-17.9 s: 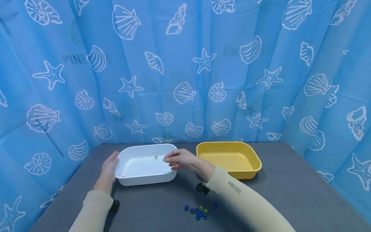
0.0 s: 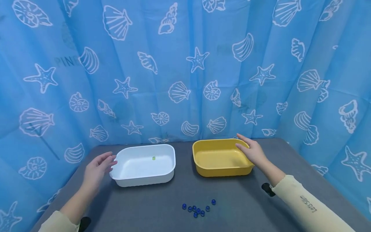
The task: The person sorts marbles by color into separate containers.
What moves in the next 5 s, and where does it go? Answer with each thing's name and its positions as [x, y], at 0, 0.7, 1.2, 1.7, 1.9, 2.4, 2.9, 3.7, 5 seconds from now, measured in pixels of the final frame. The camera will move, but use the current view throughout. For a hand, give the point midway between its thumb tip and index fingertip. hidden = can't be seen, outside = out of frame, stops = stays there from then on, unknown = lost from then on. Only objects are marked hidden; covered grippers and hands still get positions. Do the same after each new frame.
blue marble: [184, 206] [184, 206] [184, 206] [184, 206] [184, 206] [184, 206] [190, 185] [209, 151] hidden
left hand: [118, 154] [161, 179] [176, 197] [186, 204] [190, 206] [191, 208] [197, 187] [216, 151] unknown
right hand: [241, 139] [258, 148] stops

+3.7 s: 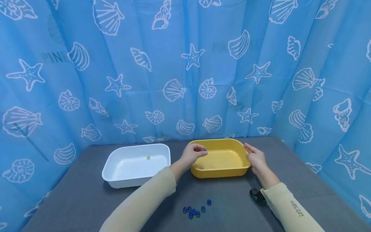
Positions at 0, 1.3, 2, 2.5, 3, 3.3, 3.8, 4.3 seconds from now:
blue marble: [205, 150] hidden [206, 167] [206, 167] [206, 167] hidden hidden hidden

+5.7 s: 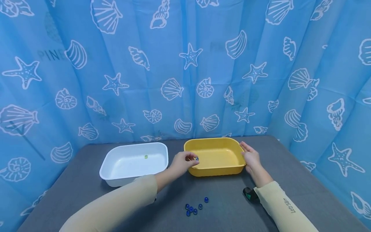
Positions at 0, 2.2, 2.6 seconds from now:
left hand: [204, 160] [211, 152] [209, 152]

